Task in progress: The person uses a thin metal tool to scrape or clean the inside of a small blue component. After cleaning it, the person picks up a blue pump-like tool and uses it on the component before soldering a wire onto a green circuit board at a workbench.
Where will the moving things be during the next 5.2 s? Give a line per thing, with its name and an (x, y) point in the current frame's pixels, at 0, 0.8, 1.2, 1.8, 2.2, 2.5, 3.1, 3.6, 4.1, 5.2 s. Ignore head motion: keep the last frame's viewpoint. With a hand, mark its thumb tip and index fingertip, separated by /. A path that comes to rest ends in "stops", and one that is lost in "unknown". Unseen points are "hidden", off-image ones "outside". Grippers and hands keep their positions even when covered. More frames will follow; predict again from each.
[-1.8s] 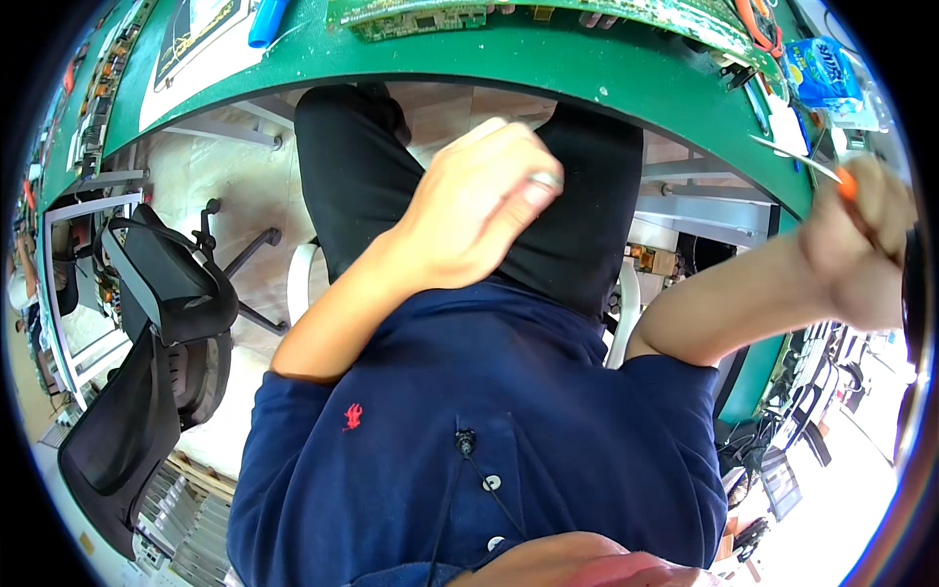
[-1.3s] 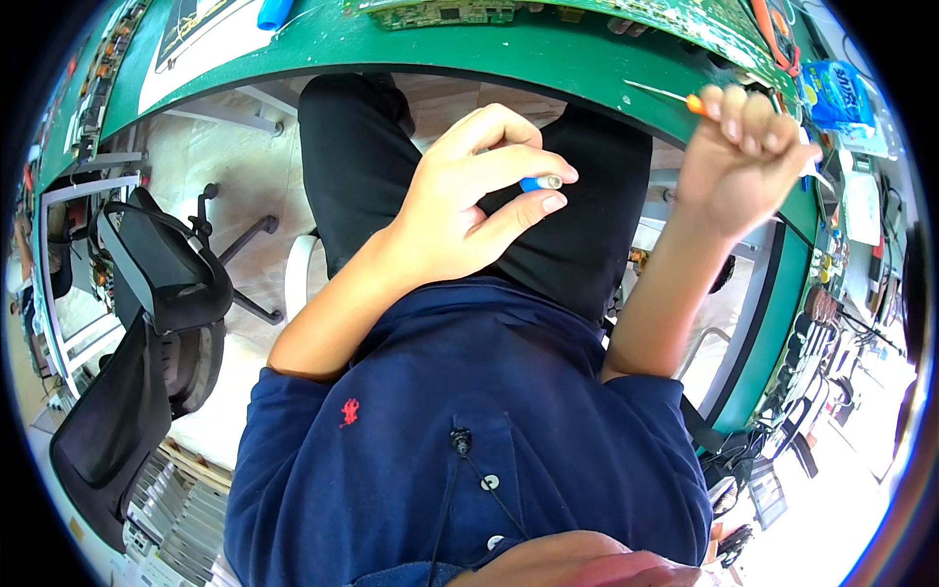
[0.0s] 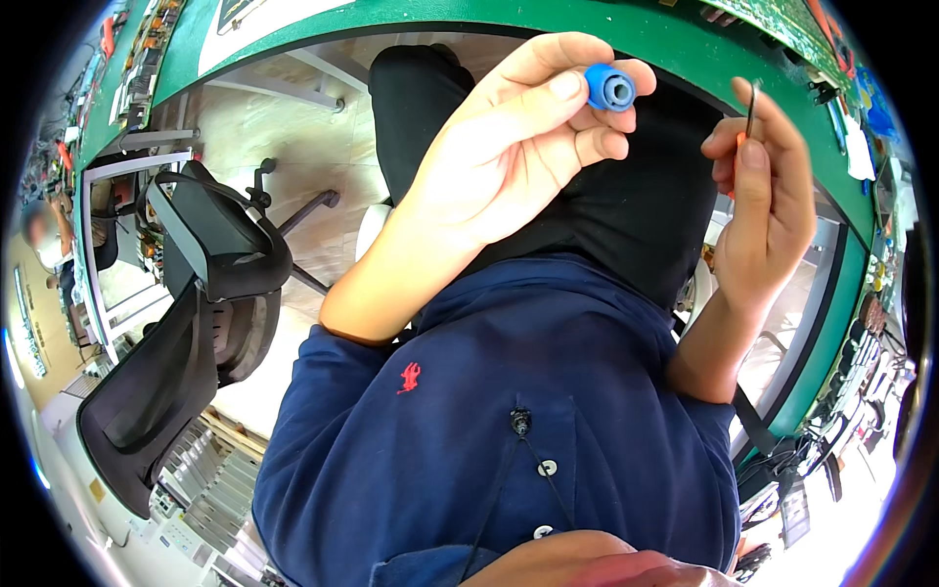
small blue pump nozzle: (610, 88) (624, 116) (624, 114) (624, 116) (629, 128) (626, 138) (631, 159) (623, 134) (625, 148) (629, 172)
orange-handled double-ended metal pick: (738, 158) (812, 233) (762, 264) (774, 275) (761, 268) (770, 264) (778, 268) (767, 240) (751, 253) (769, 215)
left hand: (548, 82)/(605, 34) (595, 133)/(620, 77) (603, 135)/(624, 79) (599, 129)/(626, 82) (608, 136)/(638, 101) (611, 142)/(644, 112) (619, 167)/(647, 139) (621, 154)/(647, 117) (619, 134)/(638, 149) (635, 180)/(648, 160)
right hand: (749, 140)/(738, 90) (823, 250)/(794, 131) (719, 236)/(740, 195) (716, 250)/(733, 213) (707, 241)/(713, 201) (716, 220)/(710, 181) (725, 226)/(705, 197) (717, 198)/(705, 166) (680, 203)/(693, 183) (718, 198)/(699, 181)

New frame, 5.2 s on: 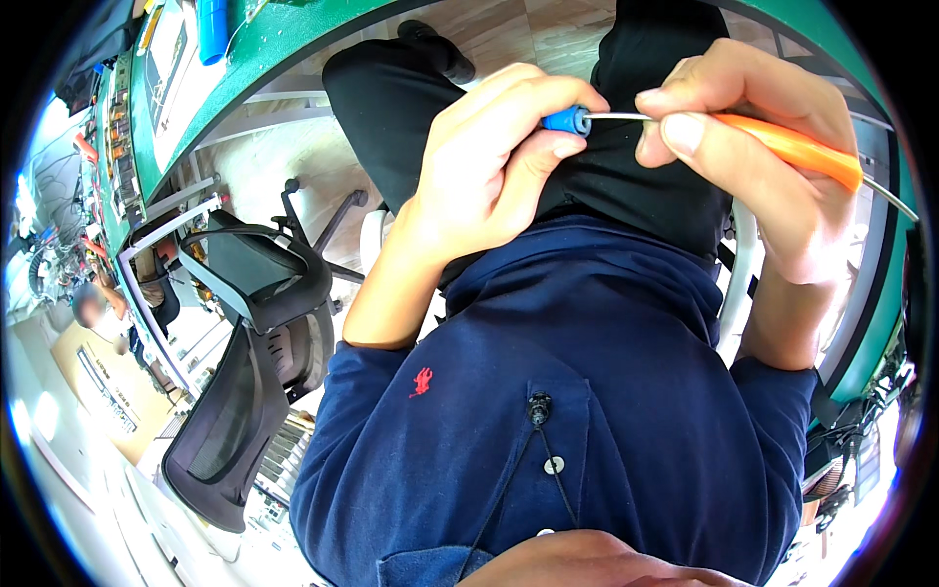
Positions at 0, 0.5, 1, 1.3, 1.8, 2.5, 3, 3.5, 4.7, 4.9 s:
small blue pump nozzle: (566, 122) (563, 120) (551, 102) (526, 86) (534, 89) (515, 121) (523, 148) (535, 127) (504, 97) (510, 99)
orange-handled double-ended metal pick: (785, 142) (775, 122) (781, 90) (817, 109) (768, 187) (742, 202) (727, 246) (725, 217) (728, 158) (760, 168)
left hand: (577, 131)/(590, 96) (575, 124)/(575, 92) (546, 93)/(539, 73) (545, 105)/(511, 63) (550, 111)/(511, 66) (486, 117)/(546, 112) (521, 104)/(560, 155) (533, 91)/(566, 123) (453, 59)/(536, 83) (467, 63)/(542, 90)
right hand: (690, 130)/(658, 109) (679, 91)/(646, 93) (706, 46)/(662, 58) (753, 61)/(709, 41) (670, 127)/(653, 100) (636, 188)/(609, 149) (635, 221)/(612, 183) (628, 168)/(593, 153) (656, 153)/(632, 86) (685, 162)/(669, 101)

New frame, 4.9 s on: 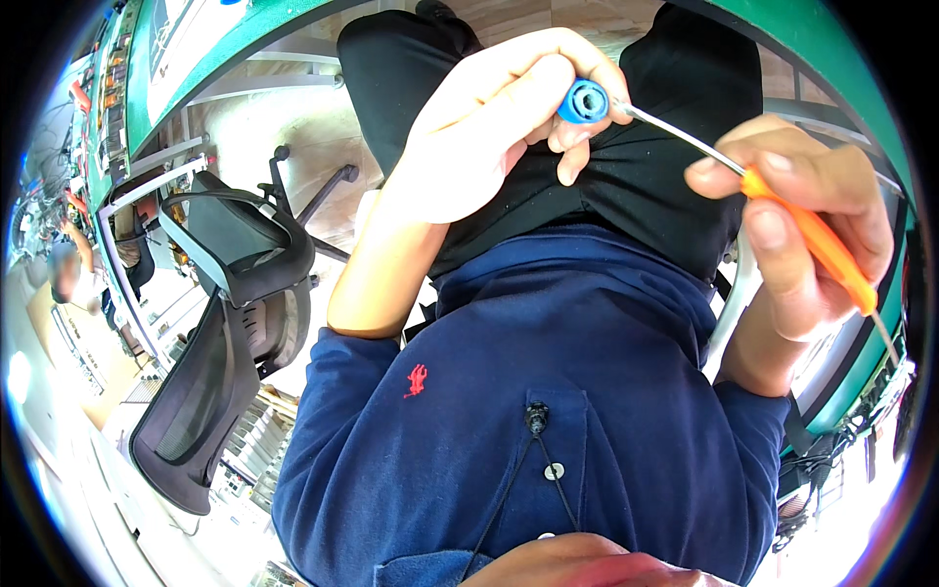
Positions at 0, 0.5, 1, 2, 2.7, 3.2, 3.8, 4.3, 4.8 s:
small blue pump nozzle: (584, 103) (576, 106) (591, 112) (596, 96) (621, 111) (600, 84) (609, 83) stops
orange-handled double-ended metal pick: (819, 238) (842, 212) (827, 207) (764, 259) (807, 164) (856, 196) (850, 241) (855, 225) (857, 226)
left hand: (554, 55)/(611, 100) (539, 53)/(614, 108) (560, 61)/(622, 108) (594, 119)/(622, 82) (611, 118)/(639, 94) (591, 90)/(618, 66) (592, 106)/(612, 50) (603, 114)/(606, 45) (603, 121)/(595, 48)
right hand: (752, 212)/(758, 157) (802, 195)/(783, 117) (778, 188)/(756, 122) (702, 173)/(699, 139) (745, 99)/(724, 110) (826, 134)/(795, 113) (838, 260)/(820, 162) (839, 227)/(816, 139) (843, 226)/(816, 147)

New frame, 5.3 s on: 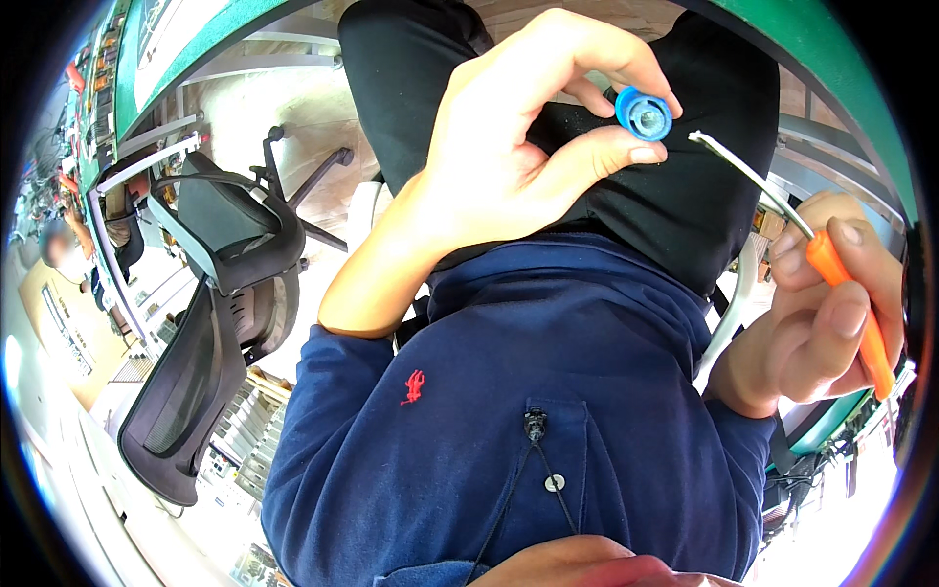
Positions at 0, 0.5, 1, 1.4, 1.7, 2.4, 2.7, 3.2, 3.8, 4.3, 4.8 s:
small blue pump nozzle: (643, 114) (644, 113) (643, 106) (642, 106) (641, 103) (630, 101) (630, 114) (640, 122) (631, 116) (623, 104) (626, 107)
orange-handled double-ended metal pick: (858, 308) (806, 294) (803, 218) (808, 199) (815, 241) (762, 191) (751, 165) (764, 165) (746, 153) (732, 139) (729, 125)
left hand: (643, 141)/(651, 72) (641, 127)/(662, 87) (638, 118)/(648, 81) (643, 117)/(657, 82) (646, 114)/(658, 79) (645, 120)/(639, 95) (638, 126)/(629, 110) (648, 134)/(639, 113) (642, 129)/(631, 110) (634, 120)/(622, 103) (634, 121)/(621, 103)
right hand: (850, 311)/(832, 212) (766, 209)/(773, 179) (753, 161)/(745, 136) (774, 166)/(750, 131) (783, 175)/(752, 130) (716, 136)/(710, 117) (711, 132)/(693, 120) (726, 131)/(703, 119) (708, 124)/(685, 114) (686, 112)/(674, 95) (690, 109)/(670, 99)

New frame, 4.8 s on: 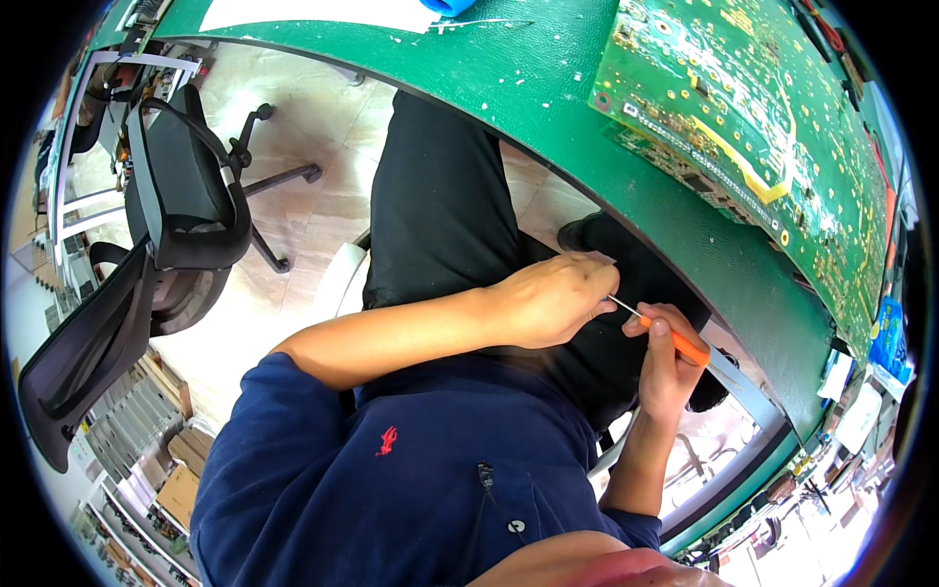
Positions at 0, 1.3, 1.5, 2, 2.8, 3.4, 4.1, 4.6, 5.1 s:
small blue pump nozzle: (607, 296) (605, 265) (608, 271) (606, 266) (599, 275) (592, 281) (595, 257) (591, 241) (592, 261)
orange-handled double-ended metal pick: (675, 340) (696, 336) (695, 342) (695, 359) (668, 359) (661, 350) (689, 348) (688, 345) (673, 386)
left hand: (608, 309)/(605, 292) (598, 273)/(624, 279) (600, 273)/(625, 279) (596, 271)/(623, 272) (586, 269)/(619, 283) (585, 278)/(608, 292) (585, 257)/(615, 265) (589, 255)/(593, 242) (595, 273)/(598, 255)
right hand: (654, 320)/(643, 306) (691, 322)/(679, 298) (685, 325)/(676, 303) (680, 342)/(679, 318) (639, 343)/(647, 323) (631, 334)/(634, 318) (661, 330)/(668, 309) (667, 322)/(671, 300) (654, 352)/(663, 335)

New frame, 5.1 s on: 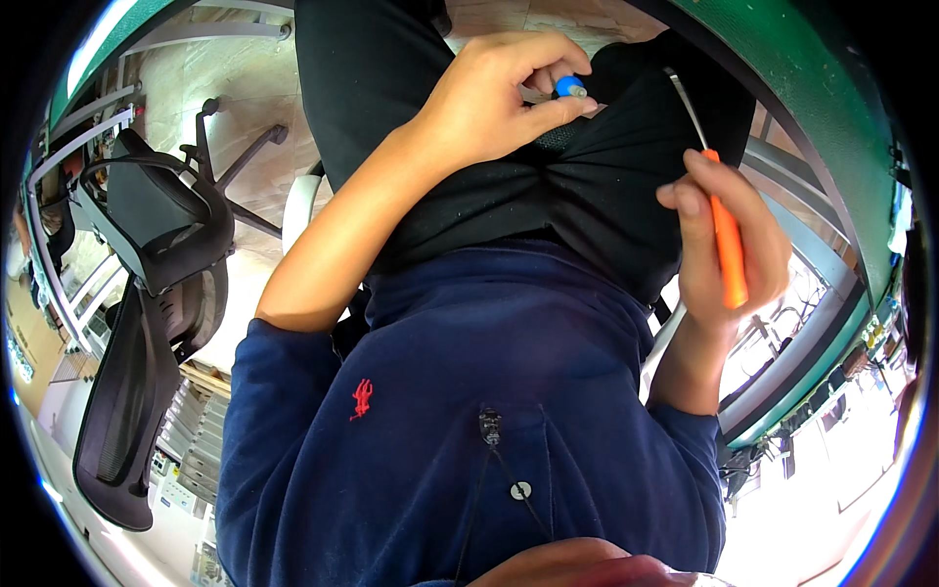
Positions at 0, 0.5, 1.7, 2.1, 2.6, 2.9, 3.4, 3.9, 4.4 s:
small blue pump nozzle: (571, 90) (587, 112) (612, 163) (612, 156) (618, 157) (625, 173) (638, 205) (639, 232) hidden
orange-handled double-ended metal pick: (726, 229) (762, 297) (755, 228) (763, 215) (748, 197) (754, 219) (749, 233) (748, 266) (777, 319)
left hand: (580, 103)/(576, 80) (600, 134)/(611, 113) (627, 184)/(608, 158) (633, 178)/(609, 153) (634, 175)/(606, 158) (636, 194)/(617, 174) (643, 227)/(621, 203) (641, 257)/(622, 234) (662, 314)/(622, 296)
right hand: (688, 183)/(692, 155) (739, 331)/(761, 217) (761, 222)/(785, 206) (773, 209)/(794, 194) (790, 213)/(898, 269) (836, 266)/(842, 210) (854, 291)/(835, 243) (852, 326)/(799, 304) (877, 378)/(827, 381)

